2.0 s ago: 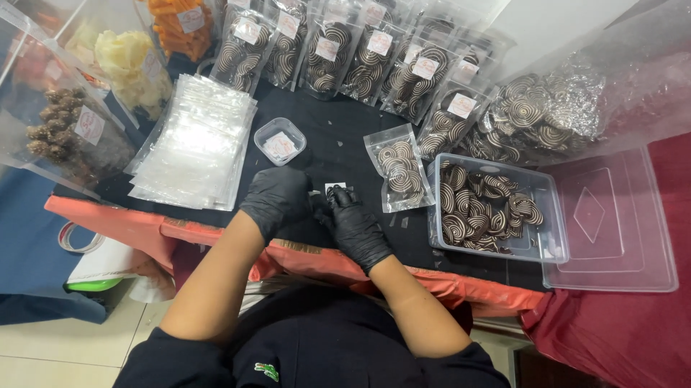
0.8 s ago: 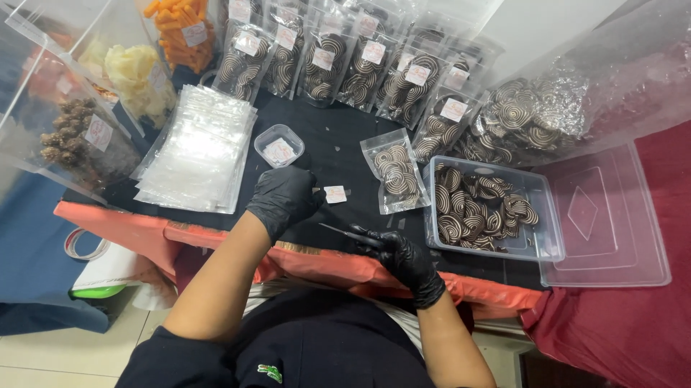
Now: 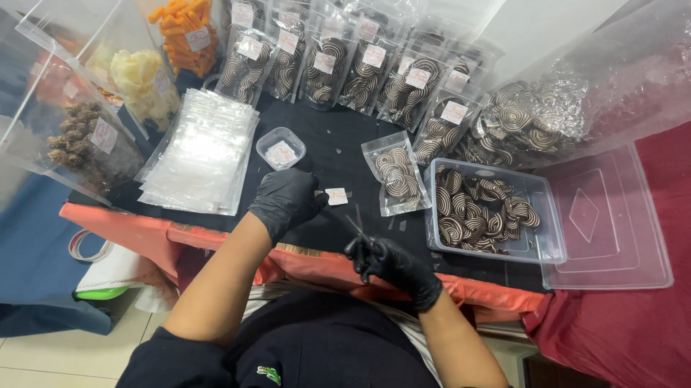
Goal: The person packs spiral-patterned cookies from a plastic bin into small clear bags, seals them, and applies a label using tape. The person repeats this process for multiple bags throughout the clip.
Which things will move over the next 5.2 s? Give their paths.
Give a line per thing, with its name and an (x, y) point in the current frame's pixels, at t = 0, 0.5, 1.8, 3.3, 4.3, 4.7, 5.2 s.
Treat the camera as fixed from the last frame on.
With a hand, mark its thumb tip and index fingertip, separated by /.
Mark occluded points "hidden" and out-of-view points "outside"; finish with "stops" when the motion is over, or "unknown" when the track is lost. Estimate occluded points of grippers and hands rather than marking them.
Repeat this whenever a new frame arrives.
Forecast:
blue-handled scissors: (362, 237) (331, 219) (343, 254) (344, 233) stops
small white label: (336, 196) (338, 195) (331, 214) (394, 161) (369, 175) (361, 178) (362, 183)
clear bag full of spiral cookies: (396, 175) (396, 175) (396, 175) (393, 174) (364, 188) (358, 191) (361, 196)
left hand: (322, 195)/(311, 194) (318, 201)/(307, 197) (339, 221)/(335, 219) (353, 205)/(346, 182) (356, 186)/(351, 166) (349, 183)/(344, 173) (354, 184)/(349, 174)
right hand: (367, 246)/(352, 244) (334, 213)/(329, 227) (351, 275)/(348, 260) (400, 161)/(407, 165) (371, 177)/(370, 181) (361, 184)/(367, 189) (368, 188)/(391, 178)

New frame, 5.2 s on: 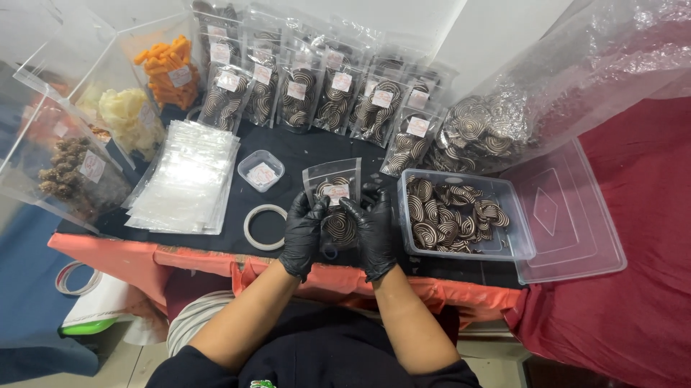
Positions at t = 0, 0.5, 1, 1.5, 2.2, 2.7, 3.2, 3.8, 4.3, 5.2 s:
small white label: (336, 194) (343, 197) (344, 194) (350, 185) (382, 109) (377, 105) stops
clear bag full of spiral cookies: (336, 206) (343, 208) (343, 207) (347, 192) (377, 113) (372, 119) stops
clear zip bag: hidden hidden hidden hidden hidden hidden hidden (310, 179) (338, 168) (346, 171)
left hand: (329, 195)/(324, 186) (333, 195)/(330, 186) (332, 184)/(334, 180) (346, 181)/(327, 159) (267, 185)/(257, 163) (233, 175)/(225, 159) (222, 177)/(176, 137) (336, 215)/(336, 153) (362, 187)/(354, 177) (352, 188)/(352, 190)
right hand: (339, 197)/(360, 186) (347, 187)/(353, 181) (363, 188)/(366, 181) (359, 153)/(362, 144) (398, 85)/(399, 85) (390, 100)/(392, 81) (361, 190)/(360, 170) (361, 168)/(353, 170) (358, 194)/(362, 181) (358, 198)/(363, 178)

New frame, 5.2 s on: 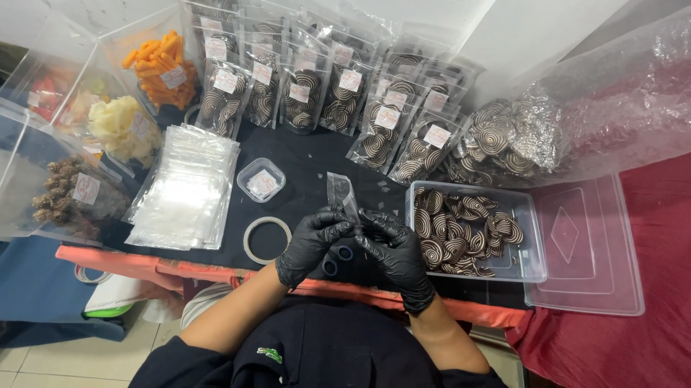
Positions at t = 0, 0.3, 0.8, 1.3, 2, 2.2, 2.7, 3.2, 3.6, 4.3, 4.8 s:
clear zip bag: (345, 205) (344, 204) (340, 201) (342, 216) (361, 222) (360, 229) (356, 220) (359, 218) (358, 220) (370, 229) (357, 223)
spiral cookie: hidden hidden hidden hidden hidden hidden hidden hidden (423, 229) (376, 235) hidden
left hand: (351, 222)/(352, 224) (359, 224)/(357, 222) (366, 233)/(361, 230) (370, 254)/(381, 198) (338, 232)/(344, 192) (354, 221)/(357, 210) (355, 233)/(351, 207) (364, 211)/(354, 209) (355, 231)/(354, 208) (362, 242)/(368, 211) (351, 244)/(355, 208)
right hand: (357, 237)/(363, 214) (361, 231)/(363, 216) (366, 236)/(361, 217) (384, 231)/(385, 217) (383, 244)/(384, 251) (394, 245)/(391, 235) (432, 207)/(429, 190) (462, 219)/(468, 212) (446, 232)/(453, 218) (401, 239)/(406, 225) (474, 216)/(472, 211)

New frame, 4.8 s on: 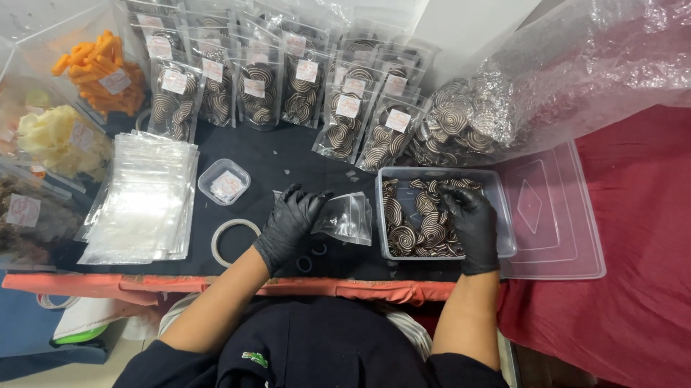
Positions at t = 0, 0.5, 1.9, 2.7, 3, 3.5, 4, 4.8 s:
clear zip bag: (327, 216) (326, 216) (331, 219) (344, 207) (346, 210) (342, 210) (344, 219) (343, 226)
spiral cookie: hidden hidden hidden (309, 206) (317, 214) (310, 211) (312, 220) (312, 231)
spiral cookie: hidden hidden (375, 220) (366, 210) (356, 214) (345, 211) (338, 215) (342, 225)
left hand: (323, 238)/(323, 201) (336, 222)/(324, 199) (325, 243)/(328, 204) (327, 216)/(294, 162) (325, 204)/(318, 194) (319, 202)/(316, 192) (327, 213)/(324, 203) (328, 227)/(327, 217)
right hand: (441, 197)/(439, 192) (417, 203)/(418, 194) (388, 226)/(394, 209) (393, 221)/(399, 201) (376, 222)/(386, 213) (389, 213)/(382, 205) (387, 221)/(381, 211) (382, 225)/(368, 220)

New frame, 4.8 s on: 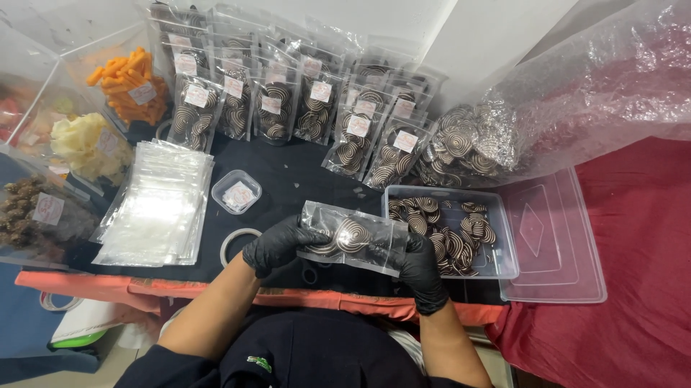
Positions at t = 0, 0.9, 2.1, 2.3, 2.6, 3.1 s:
clear zip bag: (353, 237) (357, 242) (346, 238) (355, 240) (351, 221) (348, 219)
spiral cookie: (323, 241) (325, 245) (316, 238) (324, 240) (323, 229) (321, 227)
spiral cookie: (352, 236) (342, 238) (331, 231) (340, 231) (336, 220) (333, 216)
spiral cookie: hidden hidden (474, 221) (474, 221) (475, 222) (457, 214)
right hand: (390, 238)/(376, 233) (393, 242)/(386, 234) (368, 263)/(362, 250) (408, 257)/(403, 244) (475, 232)/(483, 215) (461, 219)/(471, 205)

